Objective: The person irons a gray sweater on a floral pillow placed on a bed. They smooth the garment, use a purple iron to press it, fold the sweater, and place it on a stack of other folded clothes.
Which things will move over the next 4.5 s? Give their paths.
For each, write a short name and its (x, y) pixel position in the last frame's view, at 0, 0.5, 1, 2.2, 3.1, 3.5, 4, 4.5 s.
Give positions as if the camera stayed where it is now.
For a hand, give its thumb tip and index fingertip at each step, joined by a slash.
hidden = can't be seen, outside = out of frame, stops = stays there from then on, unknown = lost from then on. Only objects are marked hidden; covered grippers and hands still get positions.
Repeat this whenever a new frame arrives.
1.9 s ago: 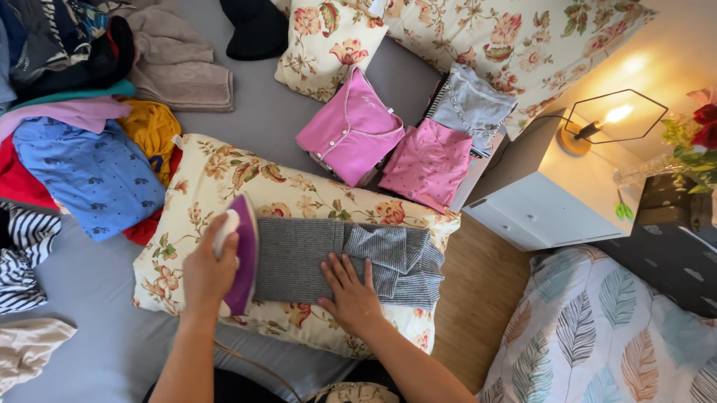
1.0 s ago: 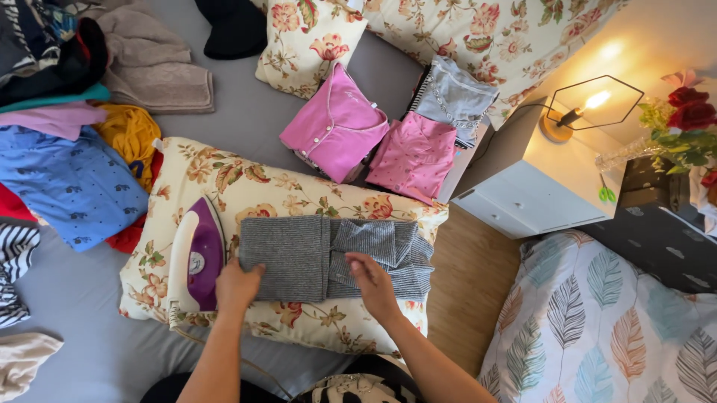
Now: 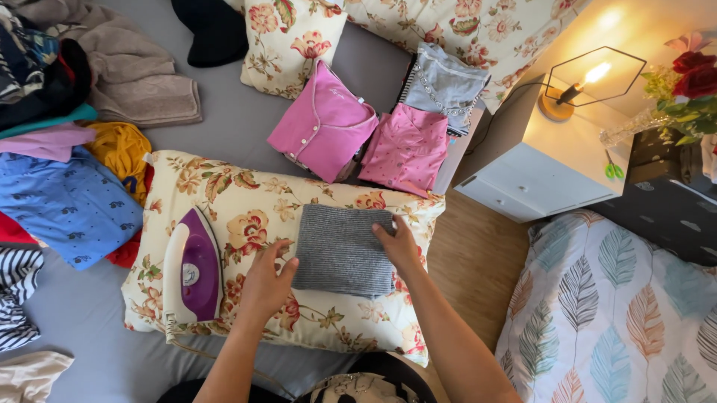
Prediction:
gray ribbed sweater: (345, 250) (343, 245) (309, 240) (313, 251) (316, 251) (319, 246) (314, 243) (312, 253)
purple and white iron: (193, 270) (193, 270) (193, 270) (188, 265) (245, 265) (272, 246) (306, 278) (285, 313)
left hand: (298, 261)/(288, 244) (330, 249)/(314, 231) (304, 303)/(317, 282) (188, 269)/(153, 247) (252, 260)/(238, 232) (282, 256)/(284, 226) (309, 284)/(307, 254) (277, 301)/(253, 277)
right hand: (373, 225)/(384, 214) (365, 228)/(368, 231) (353, 246)/(341, 245) (334, 269)/(352, 256) (336, 243)/(343, 248) (348, 238)/(347, 251) (354, 244)/(346, 245) (327, 265)/(319, 253)

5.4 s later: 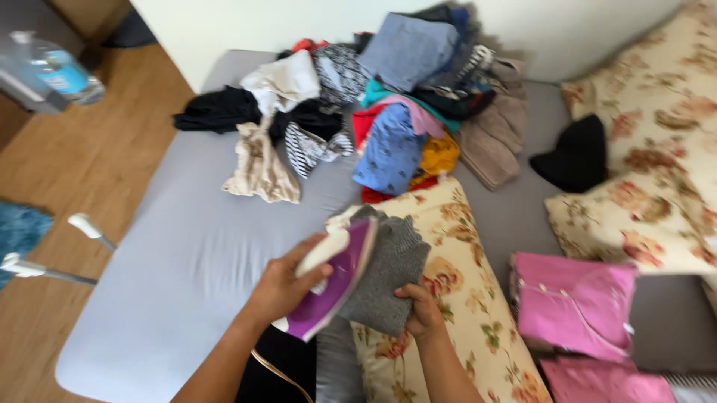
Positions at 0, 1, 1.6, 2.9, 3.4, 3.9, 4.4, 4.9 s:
gray ribbed sweater: (387, 272) (436, 298) (437, 319) (564, 318) (554, 324) (565, 313) (557, 311) (578, 316)
purple and white iron: (330, 275) (375, 223) (414, 253) (459, 278) (461, 276) (458, 277) (448, 287) (478, 281)
left hand: (328, 271)/(322, 233) (370, 230)/(370, 204) (414, 252)/(409, 231) (440, 291)/(438, 269) (441, 288)/(440, 268) (435, 292)/(434, 270) (418, 306)/(423, 283) (452, 296)/(453, 270)
right hand: (401, 294)/(393, 275) (460, 330)/(454, 315) (451, 347)/(468, 338) (556, 342)/(562, 341) (549, 346)/(582, 364) (534, 278)/(565, 284) (519, 284)/(553, 287) (570, 359)/(574, 384)

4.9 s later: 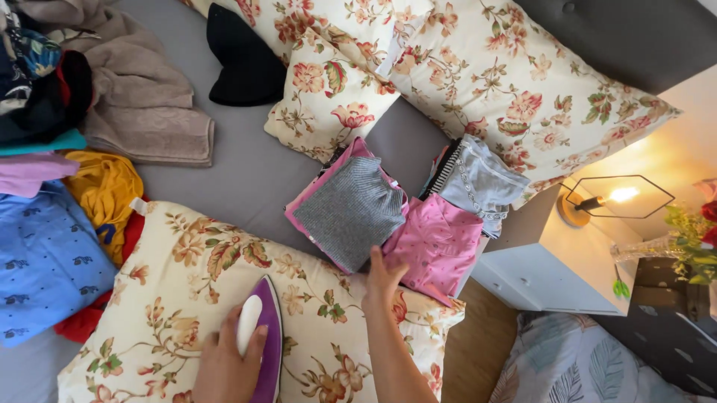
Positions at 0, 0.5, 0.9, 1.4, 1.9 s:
gray ribbed sweater: (351, 210) (357, 216) (441, 229) (430, 250) (435, 252)
purple and white iron: (257, 339) (301, 338) stops
left hand: (262, 333)/(237, 306) (316, 259)/(288, 245) (410, 224)/(385, 195) (407, 254)/(397, 217) (403, 304)/(419, 285)
right hand: (375, 250)/(391, 256) (366, 246)/(362, 244) (458, 277)/(467, 240) (438, 288)/(449, 276) (421, 305)/(442, 311)

